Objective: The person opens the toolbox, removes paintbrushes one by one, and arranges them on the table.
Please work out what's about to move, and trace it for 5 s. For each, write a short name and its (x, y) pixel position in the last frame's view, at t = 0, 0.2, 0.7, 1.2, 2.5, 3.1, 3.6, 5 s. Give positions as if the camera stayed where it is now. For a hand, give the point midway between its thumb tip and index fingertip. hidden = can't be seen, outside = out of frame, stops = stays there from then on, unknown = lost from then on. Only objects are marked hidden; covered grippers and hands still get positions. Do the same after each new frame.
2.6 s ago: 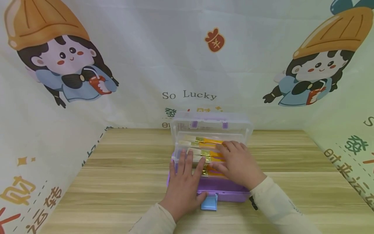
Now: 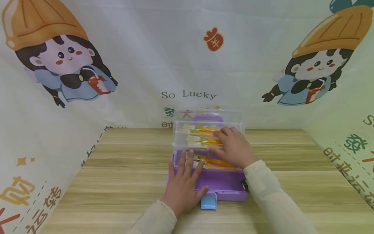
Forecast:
right hand: (204, 140) (203, 139) (203, 138) (203, 135) (203, 132) (203, 133) (203, 140) (202, 152)

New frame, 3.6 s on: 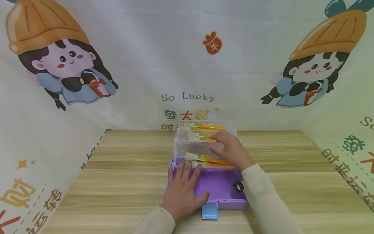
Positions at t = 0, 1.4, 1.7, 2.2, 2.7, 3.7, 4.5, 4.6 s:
orange-handled paintbrush: (209, 159) (211, 158) (210, 158) (211, 158) (212, 153) (212, 153) (222, 145) (226, 146)
right hand: (202, 141) (202, 154) (200, 154) (200, 154) (200, 152) (200, 150) (211, 145) (214, 145)

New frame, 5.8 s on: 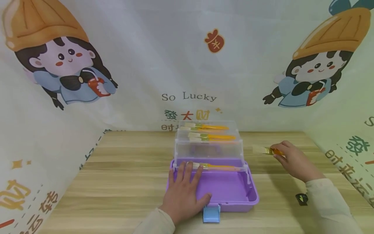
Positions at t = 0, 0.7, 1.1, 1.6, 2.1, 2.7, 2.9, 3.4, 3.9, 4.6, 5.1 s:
orange-handled paintbrush: (276, 151) (280, 158) (280, 160) (278, 151) (275, 150) stops
right hand: (261, 150) (265, 157) (266, 159) (264, 150) (261, 148) (260, 146) (256, 140) (213, 153) (202, 155) (202, 158) (201, 158)

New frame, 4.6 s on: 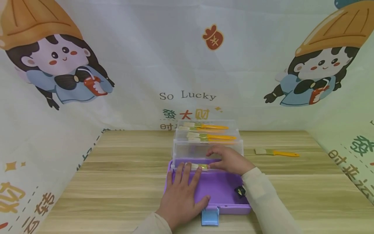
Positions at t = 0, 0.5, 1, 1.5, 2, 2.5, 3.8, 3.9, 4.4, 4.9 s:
orange-handled paintbrush: (214, 167) (213, 164) (212, 162) (212, 159) (212, 158) (213, 156) (255, 148) (262, 149) (280, 156) (281, 161)
right hand: (202, 158) (200, 159) (201, 159) (200, 158) (200, 156) (201, 155) (240, 147) (247, 148) (264, 154) (262, 159)

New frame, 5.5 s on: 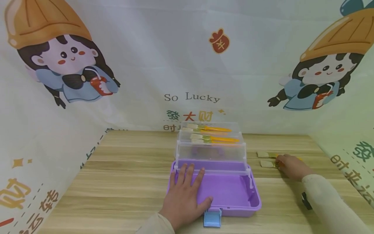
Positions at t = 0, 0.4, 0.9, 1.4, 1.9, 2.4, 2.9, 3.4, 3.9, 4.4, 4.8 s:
right hand: (266, 162) (266, 162) (254, 143) (229, 136) (210, 140) (207, 141) (206, 142) (206, 143) stops

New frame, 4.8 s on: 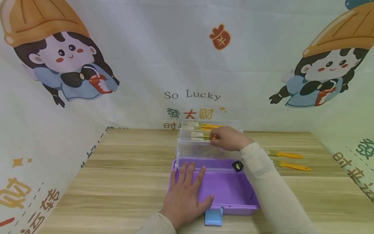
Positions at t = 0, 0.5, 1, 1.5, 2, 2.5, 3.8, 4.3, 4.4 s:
orange-handled paintbrush: (214, 136) (214, 136) (214, 136) (214, 136) (215, 136) (223, 134) (283, 157) (288, 167) (288, 168)
right hand: (204, 141) (204, 142) (203, 140) (204, 139) (204, 137) (211, 136) (266, 155) (272, 165) (272, 167)

